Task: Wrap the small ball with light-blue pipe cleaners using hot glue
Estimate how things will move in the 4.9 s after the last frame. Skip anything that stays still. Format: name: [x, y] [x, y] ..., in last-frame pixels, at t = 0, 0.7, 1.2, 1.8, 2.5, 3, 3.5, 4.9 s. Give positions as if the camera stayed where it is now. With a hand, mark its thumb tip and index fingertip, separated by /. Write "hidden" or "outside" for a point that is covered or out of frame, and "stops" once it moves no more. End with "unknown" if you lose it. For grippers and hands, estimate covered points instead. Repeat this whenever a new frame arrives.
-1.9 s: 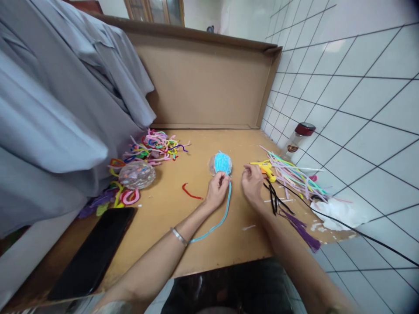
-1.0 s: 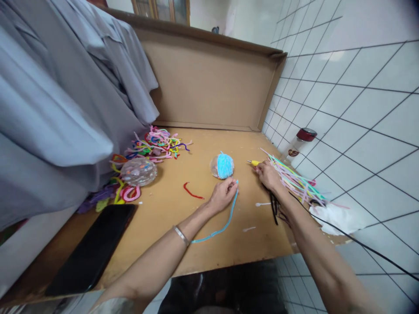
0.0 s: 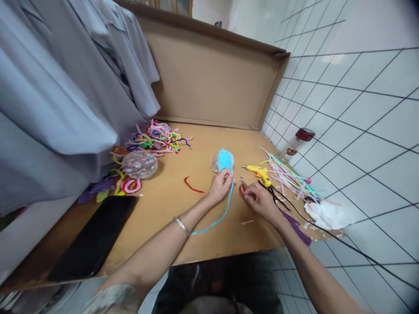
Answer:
long light-blue pipe cleaner: [223, 217] [223, 220] [224, 219] [223, 218] [215, 212] [213, 212] [208, 212] [214, 210]
red-handled scissors: [244, 188] [245, 192] [245, 192] [244, 191] [233, 159] [230, 171] stops
left hand: [233, 175]/[232, 179] [235, 177]/[233, 180] [236, 178]/[233, 181] [234, 173]/[231, 175] [223, 160]/[220, 167] stops
right hand: [246, 194]/[244, 196] [267, 177]/[267, 178] [271, 177]/[270, 179] [245, 194]/[246, 193] [229, 165]/[227, 156] [225, 176]/[223, 170] [224, 178]/[223, 170] [228, 172]/[225, 173]

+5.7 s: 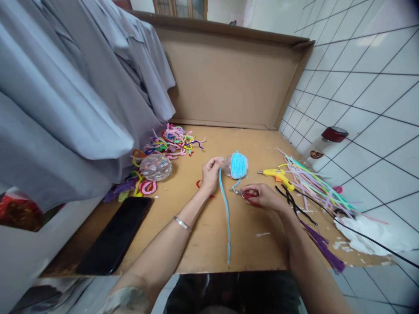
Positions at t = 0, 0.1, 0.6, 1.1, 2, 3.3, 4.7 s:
long light-blue pipe cleaner: [227, 213] [238, 211] [261, 220] [256, 219] [275, 192] [299, 202] [250, 161]
red-handled scissors: [247, 194] [249, 196] [244, 205] [244, 208] [245, 204] stops
left hand: [224, 158]/[223, 163] [226, 159]/[224, 164] [234, 164]/[232, 169] [237, 166]/[233, 170] [230, 168]/[224, 172] [237, 180]/[236, 163] [233, 172]/[225, 156]
right hand: [244, 201]/[239, 195] [246, 202]/[242, 198] [248, 207]/[243, 206] [245, 202]/[243, 203] [233, 182]/[227, 186] [248, 178]/[243, 179] [240, 187]/[237, 189]

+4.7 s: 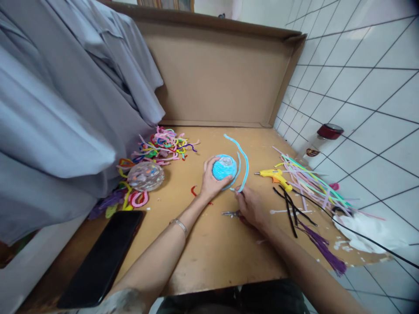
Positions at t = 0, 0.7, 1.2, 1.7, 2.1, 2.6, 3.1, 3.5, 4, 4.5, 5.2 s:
long light-blue pipe cleaner: [247, 163] [215, 193] [222, 209] [224, 212] [230, 222] [234, 223] [239, 224] [255, 227] stops
yellow hot glue gun: [275, 175] [275, 175] [275, 175] [275, 175] [275, 175] [275, 175] [275, 175] [275, 175] [274, 175] [278, 163] [256, 161]
right hand: [237, 192]/[234, 194] [249, 183]/[242, 178] [246, 175]/[241, 176] [232, 193]/[232, 196] [232, 186]/[228, 185] [232, 207]/[230, 211] [237, 190]/[240, 189] [245, 190]/[243, 190] [273, 178]/[283, 179] [275, 168]/[286, 166] [254, 166]/[260, 165]

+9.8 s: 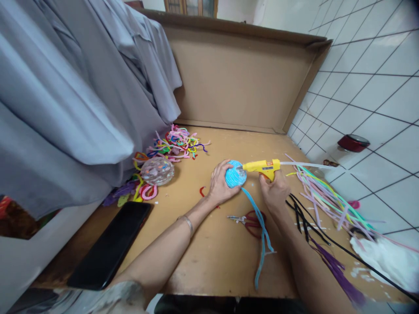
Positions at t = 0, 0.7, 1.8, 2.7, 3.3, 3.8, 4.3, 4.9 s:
small ball wrapped in light-blue pipe cleaners: [235, 174] [235, 174] [235, 175] [234, 173] [226, 168] [231, 172] [233, 173] [236, 175]
long light-blue pipe cleaner: [263, 235] [263, 235] [263, 235] [263, 235] [263, 235] [269, 223] [257, 211] [270, 218]
yellow hot glue gun: [264, 167] [264, 167] [263, 168] [278, 174] [285, 180] stops
left hand: [239, 186]/[233, 167] [239, 185]/[233, 168] [239, 186]/[234, 168] [237, 184]/[230, 166] [232, 177]/[219, 161] [235, 181]/[227, 164] [237, 183]/[230, 166] [240, 186]/[234, 169]
right hand: [264, 174]/[266, 173] [262, 174]/[266, 173] [261, 174]/[266, 173] [276, 179]/[285, 179] [251, 180]/[248, 181] [246, 186]/[244, 188] [257, 178]/[255, 172] [252, 178]/[249, 178]

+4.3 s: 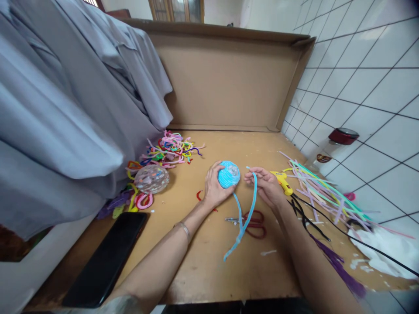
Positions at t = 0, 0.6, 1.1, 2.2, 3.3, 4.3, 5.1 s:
long light-blue pipe cleaner: [251, 212] [264, 218] [251, 231] [247, 234] [237, 236] [237, 239] [213, 232]
left hand: [233, 184]/[224, 168] [236, 187]/[229, 171] [236, 191]/[231, 175] [236, 190]/[230, 174] [237, 190]/[230, 174] stops
right hand: [251, 178]/[249, 173] [247, 178]/[243, 178] [245, 184]/[240, 185] [241, 187]/[236, 187] [238, 187]/[236, 189] [233, 191]/[229, 191] [233, 189]/[228, 185]

